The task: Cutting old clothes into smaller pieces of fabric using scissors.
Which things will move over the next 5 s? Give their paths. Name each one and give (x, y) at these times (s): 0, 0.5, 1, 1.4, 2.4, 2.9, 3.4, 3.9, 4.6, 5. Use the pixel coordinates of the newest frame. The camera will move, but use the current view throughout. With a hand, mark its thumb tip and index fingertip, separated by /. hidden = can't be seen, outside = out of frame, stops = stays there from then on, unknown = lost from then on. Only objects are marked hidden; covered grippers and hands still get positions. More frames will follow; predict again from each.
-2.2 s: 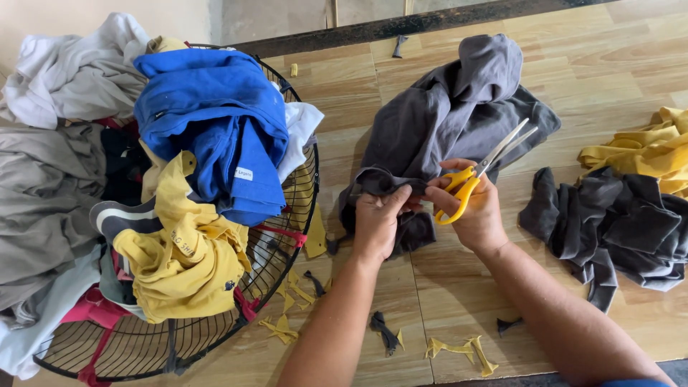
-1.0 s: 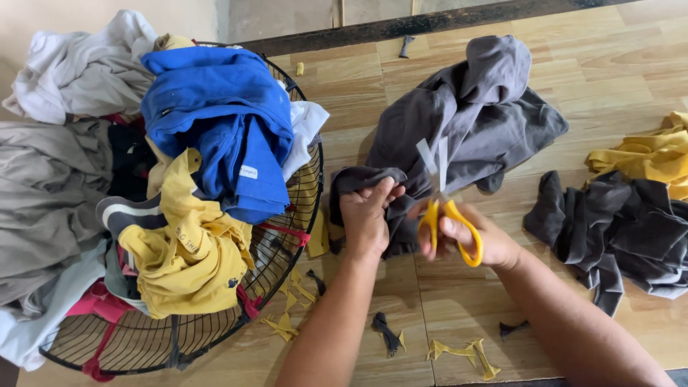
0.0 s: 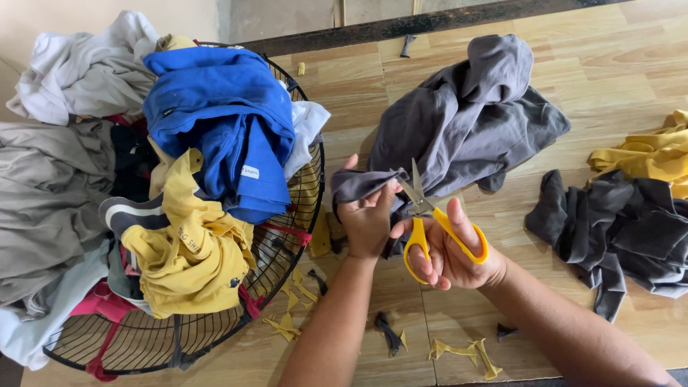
yellow-handled scissors: (429, 212) (433, 202) (428, 217) (428, 219) (428, 212) (425, 211) (445, 191) (465, 182) (444, 197) (468, 185)
left hand: (398, 180)/(355, 158) (408, 189)/(402, 172) (416, 190)/(406, 168) (410, 187)/(408, 187) (411, 186)/(412, 188) (411, 188)/(411, 189) (387, 180)/(372, 179) (407, 191)/(400, 181) (372, 173)/(376, 172) (323, 168)/(337, 165)
right hand: (461, 196)/(399, 227) (447, 209)/(410, 221) (416, 239)/(421, 240) (422, 239)/(427, 241) (414, 232)/(424, 238) (412, 231)/(426, 238) (419, 220)/(420, 209) (420, 206)/(431, 181) (418, 233)/(413, 205) (445, 219)/(428, 173)

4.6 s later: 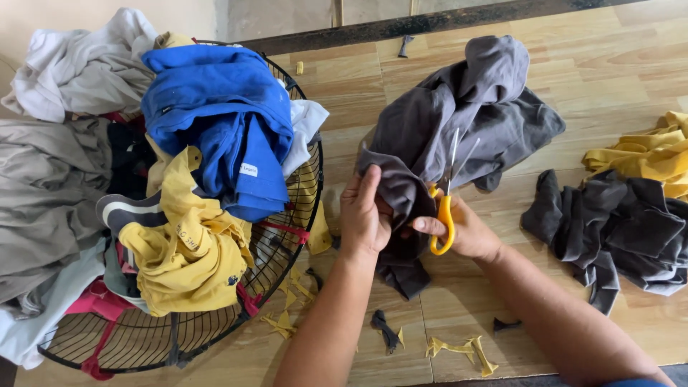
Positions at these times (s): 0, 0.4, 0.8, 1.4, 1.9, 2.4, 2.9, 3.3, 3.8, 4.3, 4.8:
yellow-handled scissors: (446, 196) (470, 183) (533, 164) (482, 162) (430, 201) (470, 188) (475, 189) (473, 189) (444, 203) (473, 194) (475, 188)
dark grey garment: (451, 138) (454, 138) (461, 135) stops
left hand: (375, 171)/(379, 169) (326, 166)/(340, 162) (450, 225)/(441, 196) (364, 171)/(385, 153) (344, 167)/(373, 151) (411, 195)/(392, 200) (422, 193)/(419, 173) (424, 194)/(418, 174) (383, 182)/(381, 183) (423, 198)/(420, 201) (429, 204)/(423, 201)
right hand: (420, 230)/(415, 203) (448, 217)/(431, 172) (492, 158)/(502, 146) (443, 177)/(489, 138) (407, 229)/(411, 202) (430, 201)/(438, 179) (430, 206)/(444, 171) (427, 207)/(445, 167) (414, 223)/(425, 172) (430, 209)/(440, 178) (434, 206)/(444, 172)

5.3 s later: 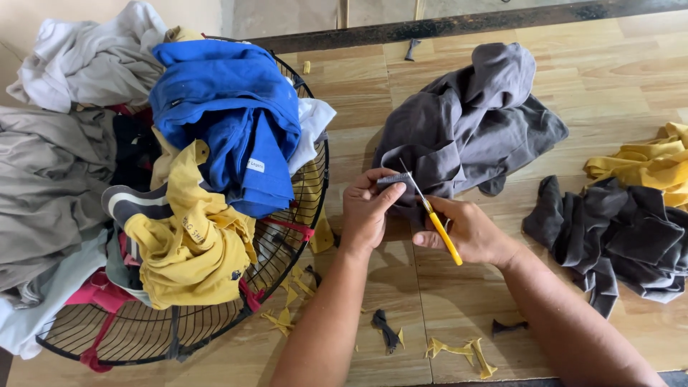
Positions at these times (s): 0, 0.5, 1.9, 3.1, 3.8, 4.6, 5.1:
yellow-handled scissors: (430, 212) (428, 214) (440, 209) (448, 214) (447, 214) (452, 221) (453, 200)
left hand: (405, 185)/(395, 174) (404, 181)/(388, 170) (410, 188)/(386, 159) (409, 196)/(389, 163) (410, 200)/(388, 159) (415, 217)/(391, 157) (413, 213)/(398, 162)
right hand: (418, 243)/(420, 206) (413, 247)/(425, 217) (430, 245)/(437, 219) (441, 251)/(448, 231) (448, 252)/(447, 226) (455, 258)/(452, 227) (442, 228)/(436, 213)

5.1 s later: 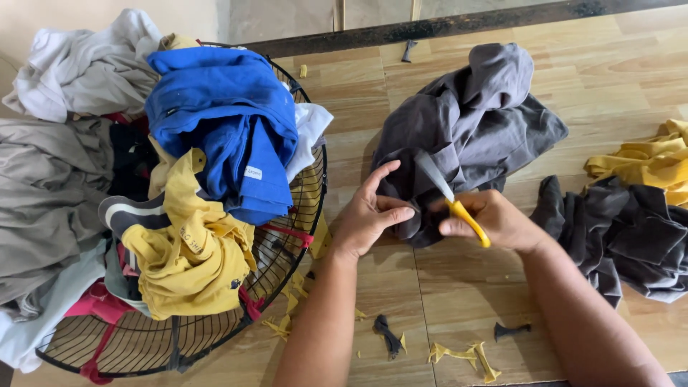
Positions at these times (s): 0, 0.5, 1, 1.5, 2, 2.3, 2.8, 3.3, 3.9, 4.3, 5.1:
yellow-handled scissors: (453, 202) (478, 184) (480, 193) (478, 203) (485, 190) (481, 186) (477, 201) (448, 219) (462, 198) (500, 176) (476, 188)
left hand: (413, 216)/(397, 165) (423, 196)/(411, 163) (426, 197)/(398, 168) (433, 203)/(394, 165) (418, 200)/(384, 162) (426, 207)/(404, 170) (427, 204)/(424, 197) (416, 205)/(406, 186) (423, 221)/(413, 173) (469, 264)/(471, 255) (423, 194)/(415, 191)
right hand: (442, 231)/(436, 215) (434, 211)/(443, 178) (439, 201)/(454, 180) (438, 201)/(454, 175) (440, 202)/(453, 167) (437, 204)/(447, 175) (432, 208)/(453, 165) (430, 212)/(428, 183) (434, 221)/(432, 186) (452, 196)/(460, 170) (432, 217)/(441, 171)

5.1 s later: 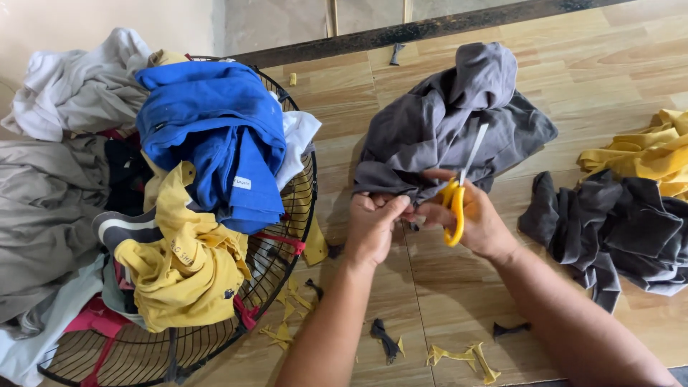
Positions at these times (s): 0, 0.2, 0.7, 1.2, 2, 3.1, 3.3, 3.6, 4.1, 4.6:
yellow-handled scissors: (460, 188) (437, 218) (429, 220) (428, 222) (427, 226) (426, 219) (426, 223) (428, 223) (449, 184) (454, 180)
left hand: (408, 196)/(401, 193) (393, 191)/(381, 188) (404, 199)/(401, 203) (403, 199)/(395, 200) (407, 203)/(398, 199) (404, 199)/(395, 199) (406, 205)/(392, 166) (400, 200)/(395, 193) (400, 193)/(395, 188) (397, 196)/(398, 200)
right hand: (418, 219)/(425, 173) (427, 260)/(421, 221) (417, 266)/(419, 225) (415, 255)/(441, 243) (414, 262)/(441, 239) (415, 252)/(444, 236) (416, 261)/(444, 241) (418, 257)/(442, 239) (412, 208)/(422, 183) (417, 208)/(424, 183)

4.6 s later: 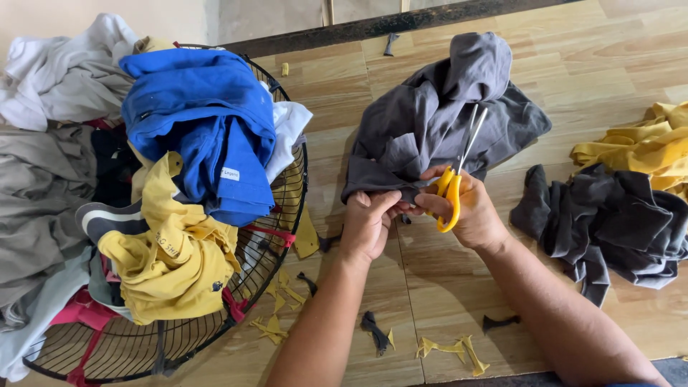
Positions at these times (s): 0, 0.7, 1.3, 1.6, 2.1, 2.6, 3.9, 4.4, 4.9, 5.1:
yellow-handled scissors: (457, 175) (461, 174) (431, 214) (434, 218) (430, 221) (429, 218) (429, 214) (443, 202) (450, 178) (452, 183)
left hand: (398, 191)/(399, 194) (409, 198)/(405, 197) (380, 183)/(374, 187) (380, 181)/(372, 183) (396, 181)/(381, 179) (400, 188)/(389, 185) (401, 189)/(390, 193) (376, 182)/(360, 177) (410, 198)/(402, 194) (405, 198)/(399, 201)
right hand: (419, 203)/(426, 178) (417, 202)/(427, 174) (430, 252)/(429, 227) (430, 254)/(434, 239) (422, 249)/(436, 247) (416, 251)/(438, 233) (419, 247)/(435, 234) (437, 239)/(441, 230) (414, 208)/(421, 179) (416, 202)/(427, 180)

